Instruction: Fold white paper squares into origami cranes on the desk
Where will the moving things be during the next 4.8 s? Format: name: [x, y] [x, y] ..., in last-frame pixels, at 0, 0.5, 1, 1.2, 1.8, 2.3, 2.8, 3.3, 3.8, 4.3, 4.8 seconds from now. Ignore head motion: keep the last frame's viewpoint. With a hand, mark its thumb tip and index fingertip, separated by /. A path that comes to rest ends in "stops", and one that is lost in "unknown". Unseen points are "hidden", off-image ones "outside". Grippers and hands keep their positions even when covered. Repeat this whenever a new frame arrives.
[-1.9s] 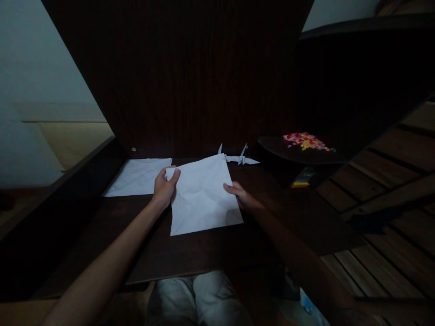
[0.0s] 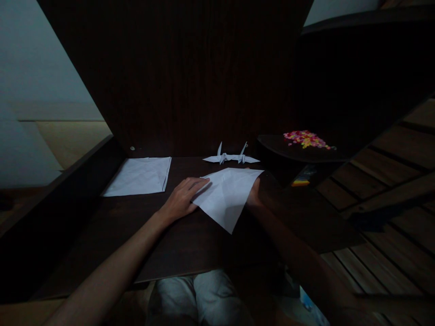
creased white origami paper square: [228, 194] [212, 177] [202, 181] [201, 184] [207, 183] [205, 180] [205, 183] [205, 185] [206, 187] [206, 190] [204, 191]
left hand: [198, 199]/[211, 182] [192, 183]/[192, 182] unknown
right hand: [242, 172]/[239, 175] [231, 173]/[232, 173] [226, 179]/[223, 176] [227, 179]/[226, 180] [222, 181]/[222, 181] [218, 185]/[217, 187] [216, 190]/[215, 188] [217, 192]/[216, 184] [218, 196]/[216, 182] [217, 190]/[214, 181] [216, 191]/[213, 186]

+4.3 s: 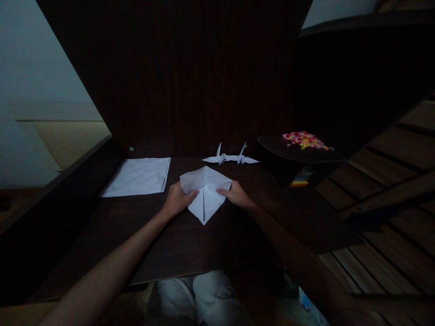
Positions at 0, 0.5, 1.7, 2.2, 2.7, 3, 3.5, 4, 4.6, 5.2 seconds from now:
creased white origami paper square: [205, 190] [203, 191] [205, 191] [204, 194] [203, 195] [203, 194] [205, 195] [208, 193] [215, 194] [214, 194]
left hand: [198, 192]/[194, 185] [195, 187]/[192, 184] [193, 186]/[191, 178] [196, 187]/[189, 170] [196, 187]/[182, 166] [196, 187]/[181, 166] [196, 189]/[192, 174] [195, 190]/[196, 180] [199, 195]/[204, 182] [198, 195]/[203, 181]
right hand: [216, 190]/[214, 182] [215, 192]/[212, 187] [217, 187]/[213, 179] [216, 188]/[213, 181] [214, 191]/[209, 182] [214, 190]/[210, 182] [212, 190]/[212, 182] [227, 182]/[227, 173] [208, 200]/[204, 200] [207, 200]/[203, 197]

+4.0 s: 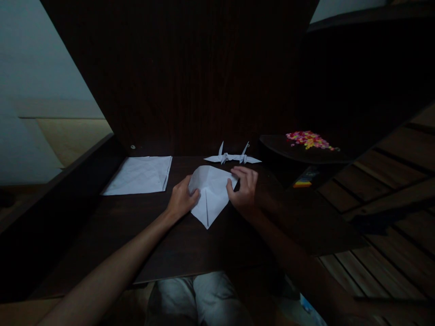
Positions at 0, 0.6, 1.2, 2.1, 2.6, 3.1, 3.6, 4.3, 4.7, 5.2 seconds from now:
creased white origami paper square: [210, 193] [216, 194] [215, 194] [215, 192] [212, 191] [211, 190] [206, 192] [209, 200] stops
left hand: [197, 189]/[198, 179] [201, 195]/[206, 181] [199, 194]/[205, 181] [199, 195]/[205, 180] [197, 193]/[202, 178] [195, 191]/[196, 174] [195, 190]/[195, 174] [196, 192]/[199, 177] [199, 197]/[205, 180] [206, 216]/[211, 194]
right hand: [229, 181]/[230, 172] [209, 200]/[205, 199] [209, 199]/[204, 196] [211, 200]/[204, 190] [218, 189]/[214, 177] [222, 183]/[227, 170] [218, 193]/[214, 186] [219, 192]/[211, 185] [214, 202]/[209, 187] [217, 205]/[209, 194]

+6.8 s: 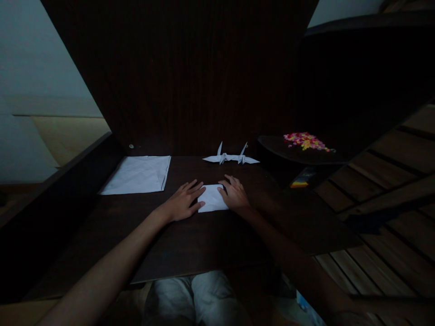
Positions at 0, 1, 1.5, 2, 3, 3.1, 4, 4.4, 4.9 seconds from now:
creased white origami paper square: [213, 198] [212, 195] [212, 198] [211, 199] [206, 203] [205, 203] [208, 204] [209, 202] [206, 200]
left hand: [204, 204]/[207, 189] [205, 202]/[207, 192] [203, 197]/[206, 187] [201, 197]/[202, 176] [195, 191]/[199, 190] [195, 191]/[200, 190] [200, 199]/[206, 191] [202, 199]/[206, 193] [204, 199]/[206, 196]
right hand: [219, 188]/[218, 183] [213, 193]/[219, 180] [213, 195]/[212, 184] [214, 193]/[211, 186] [215, 194]/[209, 193] [215, 195]/[208, 195] [213, 196]/[209, 195] [213, 197]/[208, 191] [213, 198]/[208, 197]

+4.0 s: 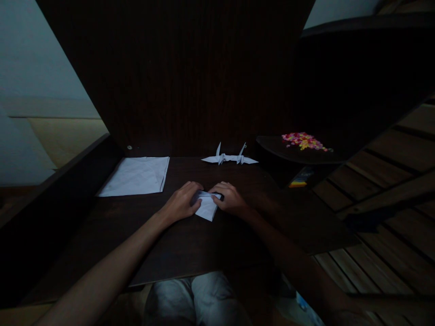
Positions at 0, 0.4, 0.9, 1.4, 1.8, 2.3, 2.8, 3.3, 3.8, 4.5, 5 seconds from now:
creased white origami paper square: [207, 205] [208, 203] [205, 201] [202, 198] [202, 198] [202, 198] [202, 197] [202, 198] [206, 202] stops
left hand: [200, 200]/[205, 192] [201, 199]/[204, 193] [203, 200]/[205, 197] [203, 219]/[208, 194] [202, 208]/[207, 198] [200, 198]/[205, 186] [195, 197]/[203, 195] [195, 198]/[202, 195] [198, 204]/[210, 197] [199, 205]/[214, 198] [206, 206]/[215, 193]
right hand: [213, 197]/[208, 196] [212, 197]/[207, 191] [212, 198]/[207, 198] [209, 208]/[202, 194] [207, 203]/[201, 196] [210, 197]/[204, 193] [210, 201]/[205, 197] [209, 200]/[205, 196] [213, 193]/[210, 190] [216, 196]/[211, 189] [213, 192]/[210, 191]

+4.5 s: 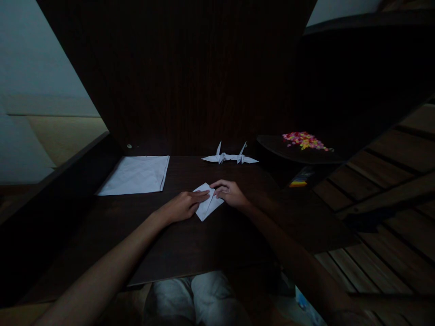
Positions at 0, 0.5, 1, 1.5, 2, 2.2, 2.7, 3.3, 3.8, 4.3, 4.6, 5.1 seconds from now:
creased white origami paper square: [208, 201] [208, 201] [203, 187] [206, 200] [206, 201] [207, 202] [208, 203] [211, 202] [213, 210] [208, 188] [205, 184] [205, 188]
left hand: [199, 204]/[214, 197] [206, 206]/[215, 192] [199, 188]/[204, 185] [197, 180]/[212, 193] [206, 199]/[208, 194] [206, 200]/[208, 197] [206, 200]/[211, 192] [207, 204]/[211, 191] [207, 213]/[215, 200] [202, 193]/[203, 179] [201, 190]/[200, 177] [203, 194]/[203, 183]
right hand: [216, 195]/[211, 188] [213, 191]/[210, 190] [220, 179]/[217, 171] [212, 190]/[214, 187] [212, 193]/[213, 190] [212, 196]/[211, 190] [212, 192]/[211, 189] [214, 186]/[214, 189] [212, 195]/[211, 189] [226, 174]/[220, 168] [220, 188]/[215, 169] [216, 193]/[211, 187]

